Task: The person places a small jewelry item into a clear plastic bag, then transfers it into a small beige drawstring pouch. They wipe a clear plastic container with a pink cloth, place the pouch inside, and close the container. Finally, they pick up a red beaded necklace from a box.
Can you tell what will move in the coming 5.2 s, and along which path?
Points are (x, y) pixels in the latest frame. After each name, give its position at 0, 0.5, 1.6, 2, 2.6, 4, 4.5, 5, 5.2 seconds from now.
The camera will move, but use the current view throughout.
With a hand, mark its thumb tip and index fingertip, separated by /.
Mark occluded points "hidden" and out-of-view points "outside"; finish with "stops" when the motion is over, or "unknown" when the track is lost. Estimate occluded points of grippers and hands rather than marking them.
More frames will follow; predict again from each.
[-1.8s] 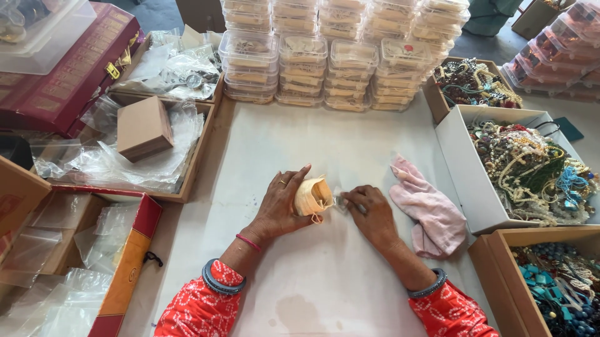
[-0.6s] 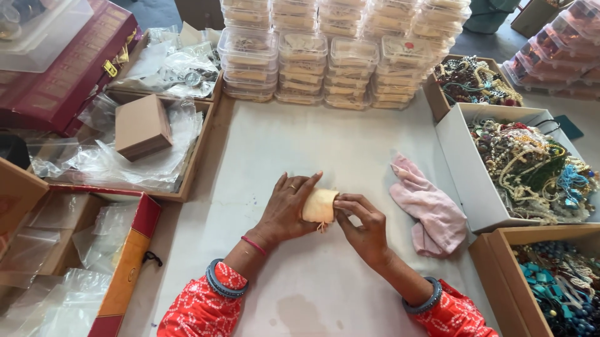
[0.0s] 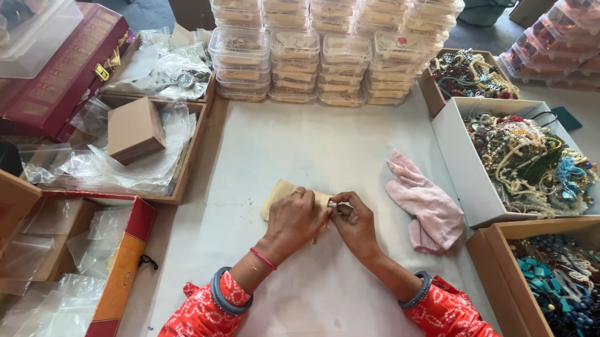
beige drawstring pouch: (287, 198) (289, 211) (344, 197) (342, 206) (319, 217) (321, 212) (317, 203) (313, 185) (310, 193)
left hand: (328, 209)/(309, 208) (327, 214)/(319, 216) (312, 192)/(313, 168) (322, 212)/(330, 202) (322, 210)/(324, 193) (304, 188)/(307, 177) (281, 166)/(282, 158) (252, 154)/(248, 153) (244, 151)/(236, 152)
right hand: (331, 211)/(332, 202) (333, 216)/(332, 208) (368, 190)/(366, 185) (373, 179)/(362, 177) (338, 215)/(336, 187) (350, 204)/(349, 192) (358, 196)/(356, 189) (368, 191)/(371, 187) (374, 190)/(376, 187)

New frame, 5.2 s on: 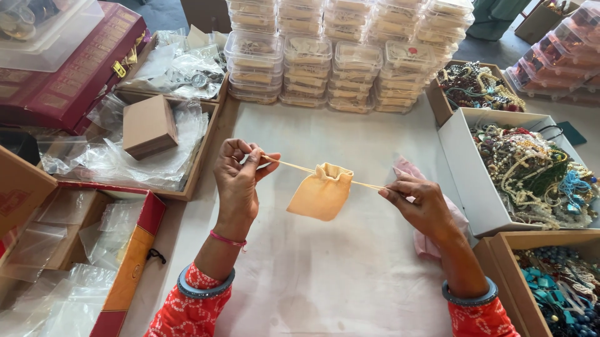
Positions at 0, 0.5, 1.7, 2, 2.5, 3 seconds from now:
beige drawstring pouch: (321, 193) (321, 200) (336, 194) stops
left hand: (259, 150)/(250, 150) (285, 160)/(285, 158) (297, 177)/(296, 164) (325, 218)/(322, 197) (321, 217)/(325, 199) (315, 209)/(320, 199)
right hand: (383, 193)/(385, 190) (367, 215)/(366, 185) (368, 199)/(370, 190) (364, 198)/(368, 180) (357, 199)/(367, 175) (338, 209)/(341, 183)

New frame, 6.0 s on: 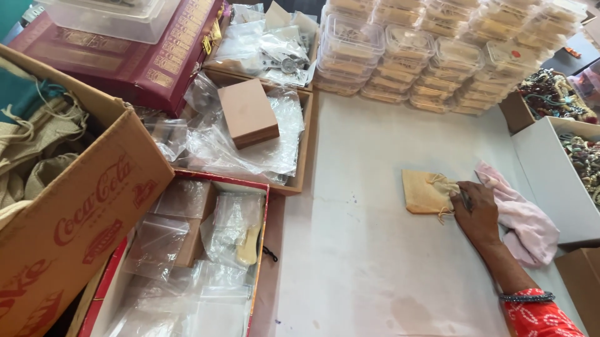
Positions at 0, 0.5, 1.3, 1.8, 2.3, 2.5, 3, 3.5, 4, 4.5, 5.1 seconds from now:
pink cloth: (520, 213) (520, 213) (520, 213) (556, 220) (506, 212) (447, 206) (466, 198) (500, 229) (490, 229) (463, 205) (460, 202)
clear plastic container with red sticker: hidden hidden (322, 200) (420, 210) (404, 214) (384, 212) (393, 210) (401, 200) (394, 204) (391, 211) (391, 211)
right hand: (454, 193)/(459, 184) (460, 197)/(467, 188) (485, 199)/(487, 185) (496, 223)/(505, 202) (453, 215)/(450, 198) (399, 217)/(391, 203) (410, 217)/(408, 202) (467, 202)/(461, 199) (440, 258)/(439, 229) (411, 213)/(414, 193) (402, 210)/(403, 194)

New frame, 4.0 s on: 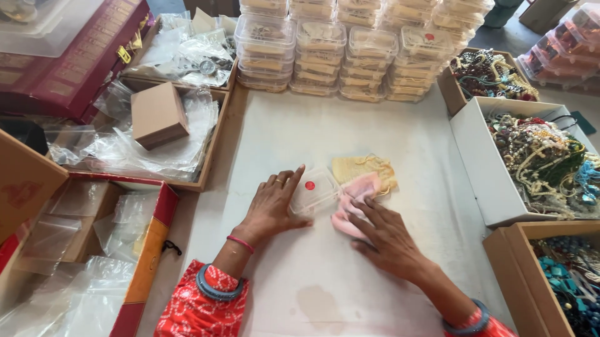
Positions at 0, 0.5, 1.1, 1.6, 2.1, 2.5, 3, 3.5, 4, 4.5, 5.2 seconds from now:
pink cloth: (355, 201) (330, 178) (337, 176) (342, 184) (336, 189) (335, 185) (347, 189) (335, 177) (347, 197) (322, 190) (341, 184)
clear plastic container with red sticker: (312, 190) (309, 198) (310, 197) (311, 189) (312, 190) (312, 190) (320, 183) (312, 183) (317, 179) (305, 198) (333, 188)
left hand: (310, 222)/(299, 163) (303, 223)/(286, 157) (304, 223)/(286, 156) (307, 207)/(293, 171) (312, 204)/(299, 181) (309, 200)/(300, 186) (311, 196)/(309, 193) (316, 193)/(312, 203) (297, 182)/(299, 181) (283, 178)/(296, 160) (346, 210)/(338, 159)
right hand: (357, 239)/(352, 210) (326, 197)/(327, 177) (321, 195)/(321, 179) (343, 194)/(343, 180) (339, 197)/(335, 178) (333, 201)/(330, 183) (349, 187)/(352, 174) (328, 207)/(321, 190) (344, 192)/(349, 176) (319, 218)/(321, 195) (351, 189)/(348, 176)

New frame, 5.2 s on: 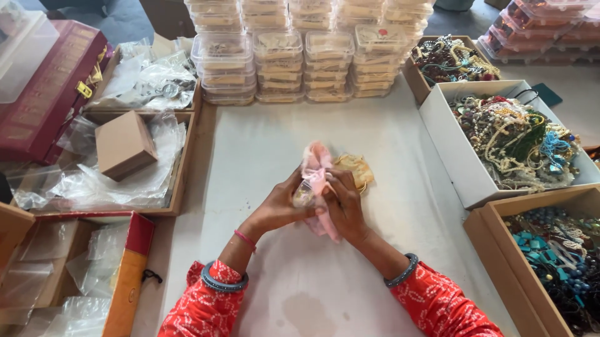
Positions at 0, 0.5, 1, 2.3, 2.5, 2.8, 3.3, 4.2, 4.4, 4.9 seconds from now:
pink cloth: (319, 185) (314, 189) (305, 203) (314, 212) (320, 209) (336, 197) (328, 207) (328, 195) (322, 197) (337, 195)
clear plastic container with red sticker: (307, 191) (297, 192) (295, 189) (292, 170) (296, 172) (308, 190) (300, 186) (304, 179) (302, 177) (311, 187)
left hand: (322, 211)/(310, 161) (279, 168)/(299, 155) (276, 174)/(297, 160) (277, 170)/(278, 161) (282, 173)/(272, 154) (303, 189)/(295, 159) (300, 186)/(287, 160) (312, 191)/(302, 160) (309, 188)/(301, 164) (303, 187)/(296, 162)
right hand: (324, 189)/(320, 177) (312, 191)/(306, 177) (304, 205)/(300, 195) (312, 203)/(313, 194) (323, 199)/(326, 194) (342, 179)/(340, 173) (325, 191)/(318, 185) (339, 178)/(332, 167) (319, 190)/(320, 171) (336, 176)/(333, 168)

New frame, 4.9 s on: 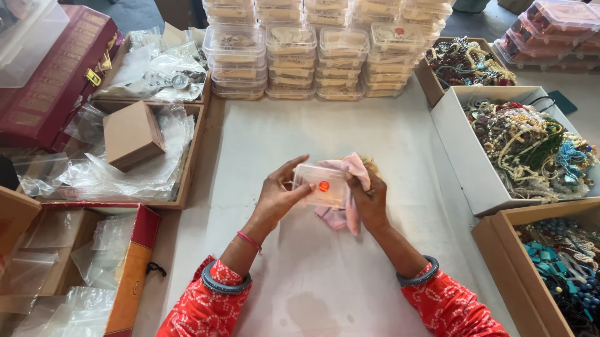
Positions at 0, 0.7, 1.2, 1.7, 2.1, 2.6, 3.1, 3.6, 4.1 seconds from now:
pink cloth: (347, 195) (338, 196) (346, 180) (445, 206) (445, 206) (445, 206) (445, 206) (397, 175) (318, 179)
clear plastic container with red sticker: (321, 185) (309, 168) (302, 164) (323, 183) (324, 180) (313, 185) (213, 141) (296, 167) (305, 162)
left hand: (312, 185)/(306, 159) (291, 167)/(290, 170) (287, 161)/(287, 162) (298, 165)/(308, 171) (319, 193)/(298, 155) (300, 190)/(298, 148) (212, 148)/(228, 134) (283, 159)/(286, 152) (300, 167)/(305, 155)
right hand: (347, 175)/(344, 166) (339, 183)/(343, 168) (355, 193)/(356, 178) (334, 203)/(327, 170) (338, 189)/(333, 170) (340, 175)/(336, 164) (381, 197)/(383, 170) (409, 188)/(401, 173) (300, 210)/(295, 194)

